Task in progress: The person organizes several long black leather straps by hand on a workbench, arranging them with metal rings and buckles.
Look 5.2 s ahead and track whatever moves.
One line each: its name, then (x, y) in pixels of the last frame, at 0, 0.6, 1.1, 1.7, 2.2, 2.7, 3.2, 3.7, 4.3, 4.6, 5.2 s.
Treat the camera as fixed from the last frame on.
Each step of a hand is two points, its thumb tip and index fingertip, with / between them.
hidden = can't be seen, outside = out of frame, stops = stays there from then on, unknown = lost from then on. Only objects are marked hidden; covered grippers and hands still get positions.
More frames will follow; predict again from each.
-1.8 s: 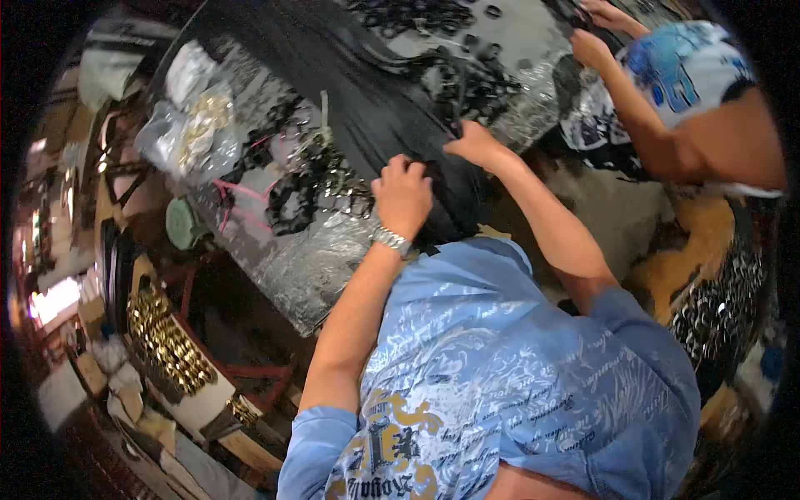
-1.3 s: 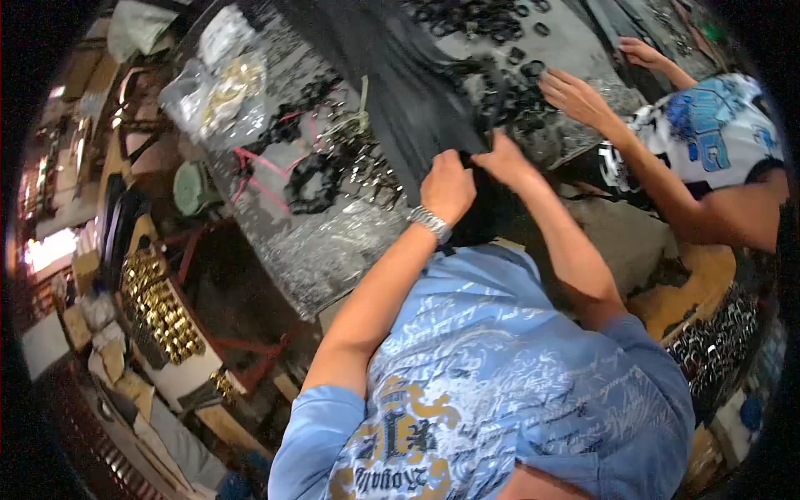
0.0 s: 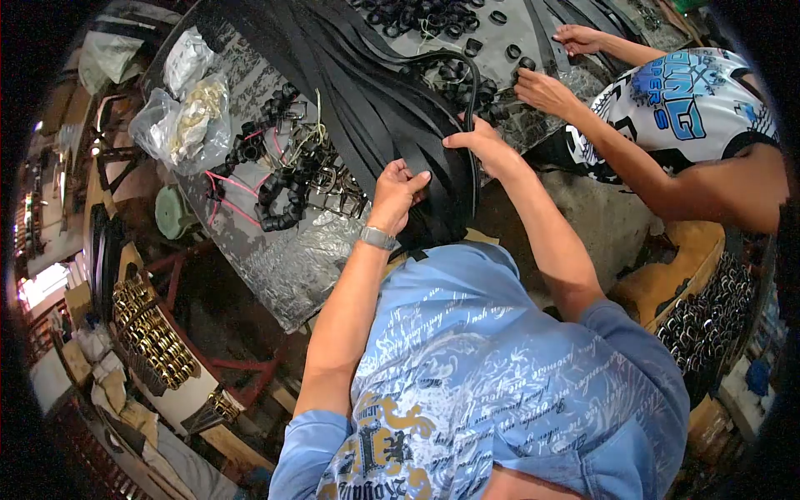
bundle of black leather straps: (400, 65) (401, 67) (388, 69) (397, 68) (414, 82) (371, 52) (364, 100) (367, 192) (630, 325) (664, 291) (726, 201)
left hand: (428, 171)/(417, 163) (430, 178)/(417, 168) (428, 182)/(420, 185) (427, 184)/(420, 188) (436, 183)/(430, 195) (373, 57)/(402, 55) outside unknown
right hand: (444, 141)/(449, 119) (445, 143)/(445, 125) (436, 153)/(441, 136) (439, 152)/(445, 132) (431, 154)/(454, 121) (428, 160)/(448, 101) (486, 265)/(503, 240) (519, 326)/(531, 316) (569, 309)/(573, 302) (592, 289)/(594, 283) (672, 236)/(670, 235)

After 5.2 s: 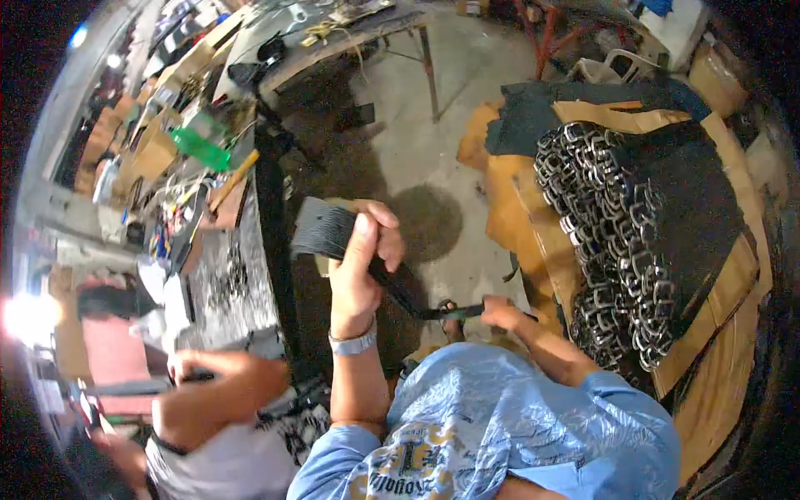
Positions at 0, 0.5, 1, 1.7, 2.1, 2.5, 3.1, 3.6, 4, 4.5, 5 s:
bundle of black leather straps: (406, 300) (416, 109) (470, 14) outside outside outside outside outside outside outside outside
left hand: (368, 215)/(391, 222) (347, 109)/(359, 108) (380, 76)/(394, 80) (463, 28)/(463, 39) (477, 3)/(482, 13) outside outside outside outside outside outside
right hand: (485, 317)/(486, 310) (451, 64)/(456, 51) outside outside outside outside outside outside outside outside outside

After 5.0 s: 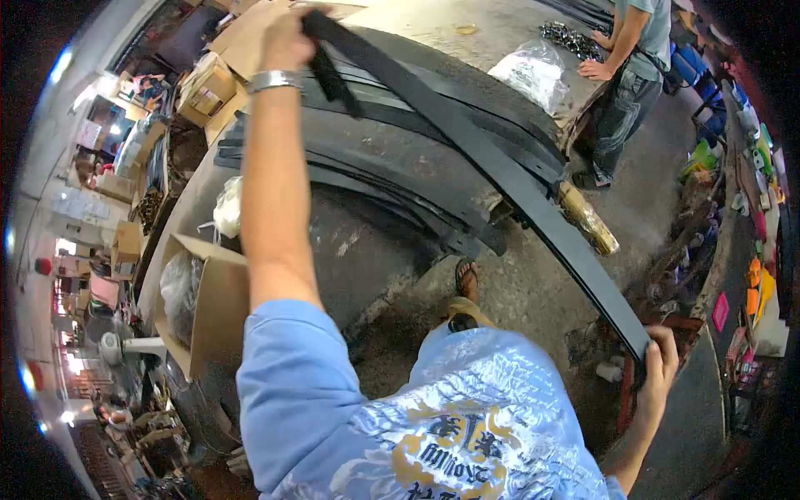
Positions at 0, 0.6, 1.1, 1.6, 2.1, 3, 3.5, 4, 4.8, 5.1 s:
bundle of black leather straps: (494, 169) (400, 145) (397, 147) (396, 143) (389, 138) (379, 137) (390, 130) (399, 137) (387, 139) (390, 138)
pile of black leather straps: (362, 190) (362, 190) (362, 190) (362, 190) (362, 190) (362, 190) (362, 190) (362, 190) (362, 190) (340, 160)
left hand: (320, 16)/(323, 8) (332, 78)/(324, 71) (387, 145)/(386, 117) (404, 133)/(398, 107) (430, 139)/(424, 106) (431, 168)/(423, 137) (435, 143)/(423, 113) (437, 136)/(429, 109) (453, 143)/(445, 130) (419, 164)/(413, 165)
right hand: (655, 340)/(647, 334) (498, 167)/(501, 167) (492, 175)/(496, 174) (483, 173)/(486, 166) (477, 176)/(478, 164) (477, 189)/(476, 163) (487, 168)/(485, 140) (489, 172)/(487, 147) (494, 161)/(489, 138) (446, 191)/(448, 180)

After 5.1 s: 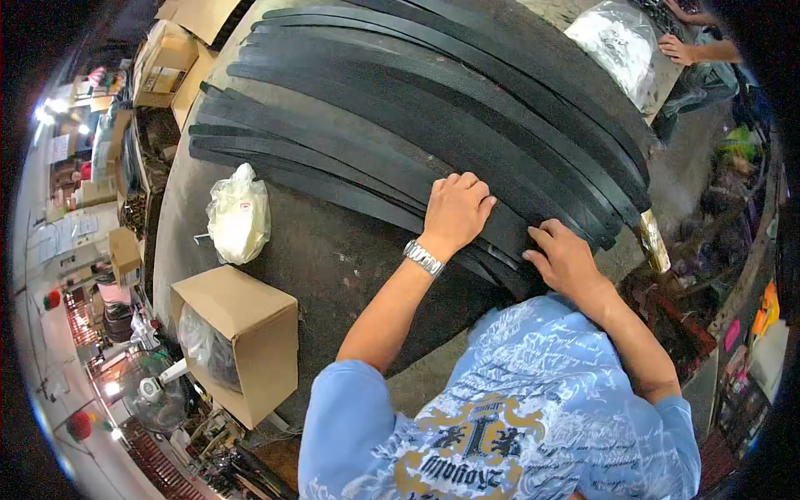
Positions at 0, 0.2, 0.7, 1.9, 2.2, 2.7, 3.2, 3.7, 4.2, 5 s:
pile of black leather straps: (369, 175) (349, 181) (372, 203) (308, 169) stops
black leather strap: (519, 52) (519, 52) (519, 52) (525, 59) (524, 64) (526, 68) (488, 65) (514, 63) (507, 61) hidden
pair of black leather straps: hidden hidden hidden hidden hidden hidden (556, 77) (539, 54) (549, 56) (584, 73)
left hand: (493, 200)/(484, 197) (479, 215)/(472, 212) (508, 203)/(502, 194) (631, 156)/(626, 154) (607, 126)/(607, 125) (600, 122)/(601, 123) (512, 108)/(515, 111) (576, 129)/(573, 130) (621, 147)/(625, 149) (510, 16)/(514, 18)
right hand: (532, 255)/(534, 235) (518, 282)/(518, 259) (631, 222)/(635, 196) (650, 171)/(644, 157) (650, 196)/(645, 180) (650, 200)/(644, 187) (619, 163)/(623, 138) (608, 139)/(614, 128) (635, 142)/(626, 124) (685, 270)/(691, 241)

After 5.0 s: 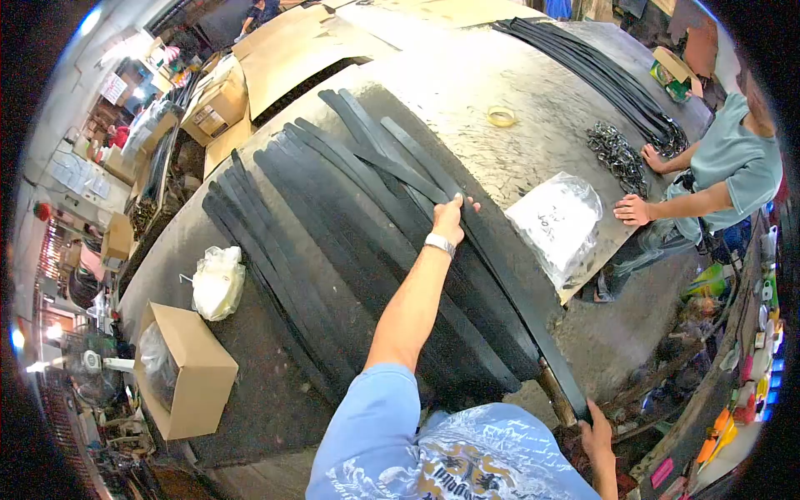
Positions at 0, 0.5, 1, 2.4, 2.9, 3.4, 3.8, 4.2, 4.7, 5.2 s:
pair of black leather straps: (494, 256) (482, 244) (472, 229) (461, 220) (471, 211) (461, 196) (473, 205) stops
black leather strap: hidden (428, 285) (428, 285) (428, 285) (428, 285) (415, 238) (420, 159) (489, 148) (476, 186) (467, 210)
left hand: (459, 194)/(462, 196) (440, 156)/(430, 156) (412, 138)/(397, 128) (423, 142)/(397, 142) (379, 138)/(362, 139) (400, 195)/(377, 195) (410, 135)/(423, 138) (436, 78)/(460, 85) unknown
right hand: (580, 425)/(590, 399) (582, 430)/(593, 407) (569, 376)/(576, 353) (559, 376)/(567, 373) (564, 358)/(568, 353) (527, 299)/(536, 281) (466, 315)/(489, 276) (479, 260)/(497, 241) unknown

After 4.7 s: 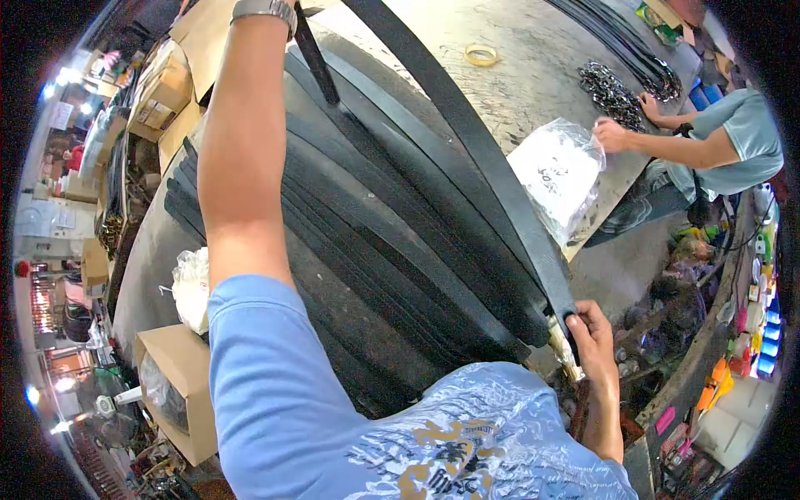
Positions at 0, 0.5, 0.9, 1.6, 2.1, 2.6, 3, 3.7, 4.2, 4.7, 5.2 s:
black leather strap: (470, 146) (457, 168) stops
black leather strap: hidden hidden (418, 216) (415, 228) (409, 216) (418, 208) (418, 186) (419, 174) (421, 177) (422, 176) (418, 206)

